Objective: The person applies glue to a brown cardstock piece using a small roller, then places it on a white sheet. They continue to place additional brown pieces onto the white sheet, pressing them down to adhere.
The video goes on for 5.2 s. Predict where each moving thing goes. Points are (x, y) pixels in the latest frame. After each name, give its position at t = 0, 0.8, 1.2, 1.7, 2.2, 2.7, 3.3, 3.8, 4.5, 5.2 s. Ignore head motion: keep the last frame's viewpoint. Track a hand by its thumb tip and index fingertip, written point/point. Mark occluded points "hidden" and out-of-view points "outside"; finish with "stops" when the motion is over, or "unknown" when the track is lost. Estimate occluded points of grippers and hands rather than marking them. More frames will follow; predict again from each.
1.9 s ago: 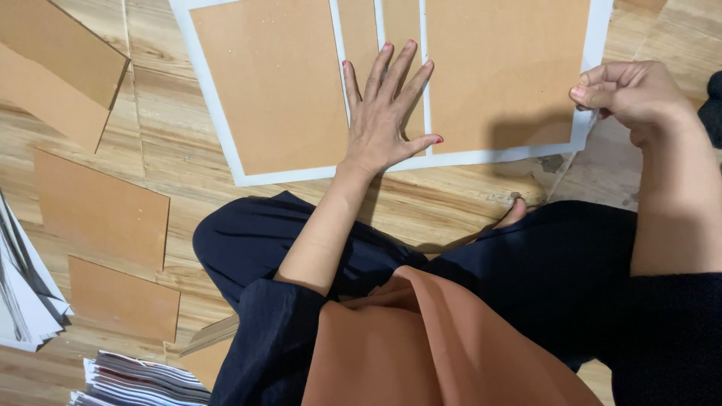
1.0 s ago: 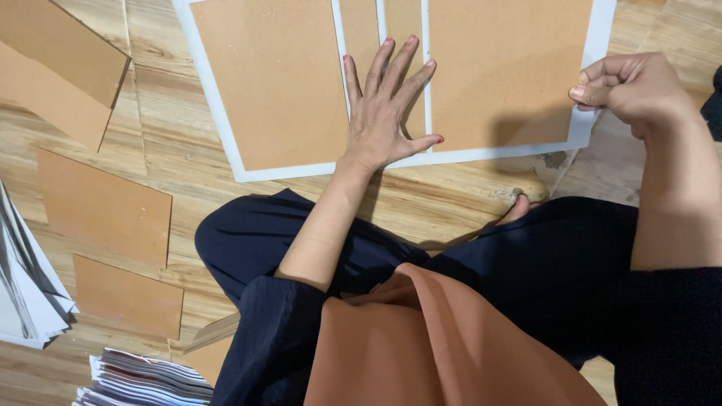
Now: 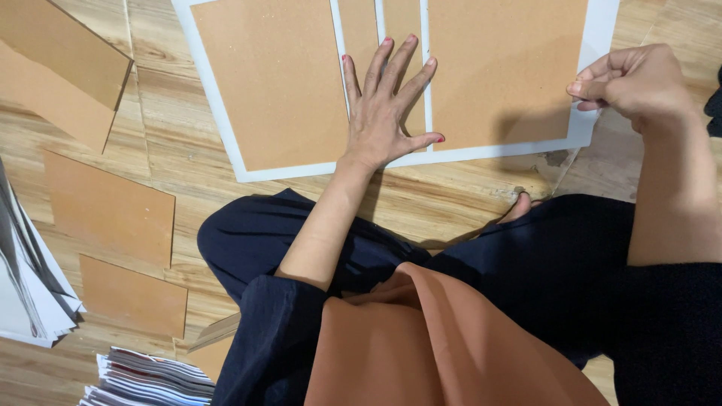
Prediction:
left hand: (451, 140)/(435, 61) (440, 129)/(431, 58) (440, 127)/(432, 59) (442, 126)/(433, 58) (447, 158)/(433, 60) (443, 156)/(433, 61) (451, 164)/(427, 56) (266, 106)/(257, 96) (321, 111)/(318, 75) (355, 83)/(330, 32)
right hand: (567, 89)/(579, 88) (564, 87)/(579, 88) (563, 88)/(578, 88) (563, 87)/(581, 88) (562, 86)/(580, 88) (563, 89)/(577, 89) (565, 91)/(578, 88) (573, 88)/(609, 50) (462, 114)/(468, 51) (415, 91)/(437, 24)

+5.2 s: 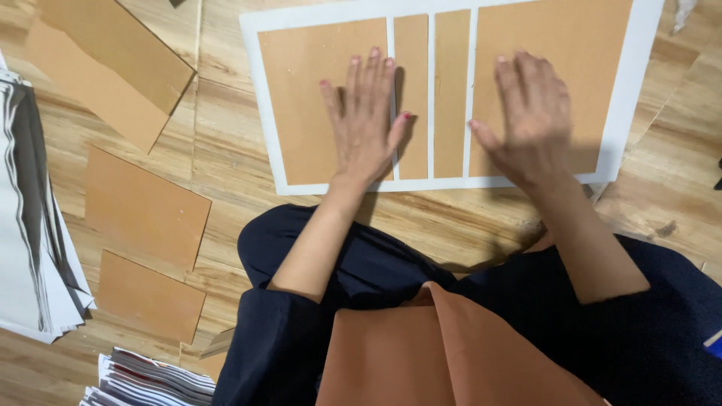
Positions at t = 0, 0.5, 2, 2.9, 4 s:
left hand: (410, 106)/(392, 58) (426, 80)/(419, 34) (351, 112)/(340, 75) (351, 105)/(338, 69) (350, 112)/(336, 73)
right hand: (467, 119)/(500, 62) (416, 94)/(438, 30) (487, 112)/(505, 64) (490, 100)/(521, 53) (486, 108)/(516, 58)

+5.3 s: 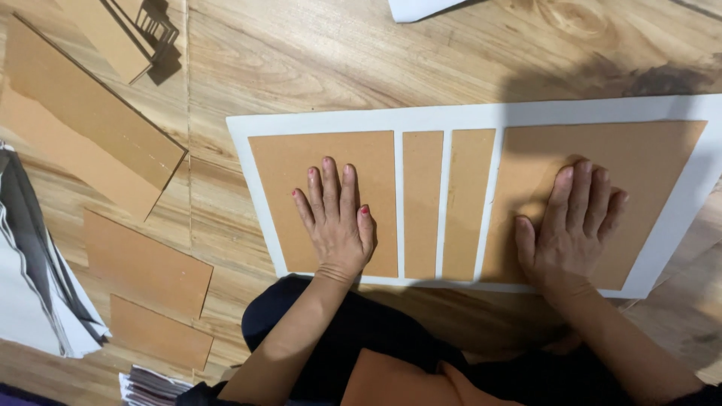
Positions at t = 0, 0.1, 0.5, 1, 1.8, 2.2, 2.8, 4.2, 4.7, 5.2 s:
left hand: (363, 207)/(347, 169) (363, 208)/(346, 169) (364, 219)/(366, 196) (394, 270)/(379, 223) (423, 294)/(404, 233) (421, 287)/(404, 221) (421, 283)/(406, 222) (322, 226)/(312, 233) (341, 310)/(318, 289) (346, 333)/(319, 319)
right hand: (523, 217)/(568, 171) (522, 218)/(566, 172) (522, 227)/(565, 179) (521, 249)/(555, 210) (426, 298)/(438, 262) (429, 289)/(439, 251) (430, 285)/(441, 246) (664, 249)/outside outside/(721, 285) outside

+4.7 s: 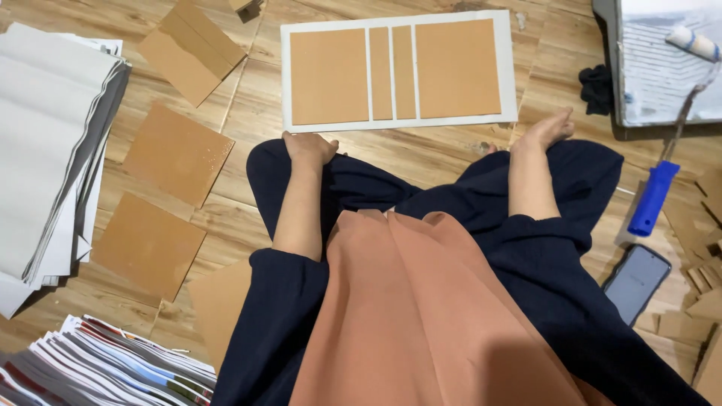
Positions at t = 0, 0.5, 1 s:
left hand: (334, 139)/(315, 146) (339, 127)/(317, 146) (345, 119)/(324, 139)
right hand: (568, 109)/(568, 119) (578, 113)/(591, 108) (602, 84)/(609, 102)

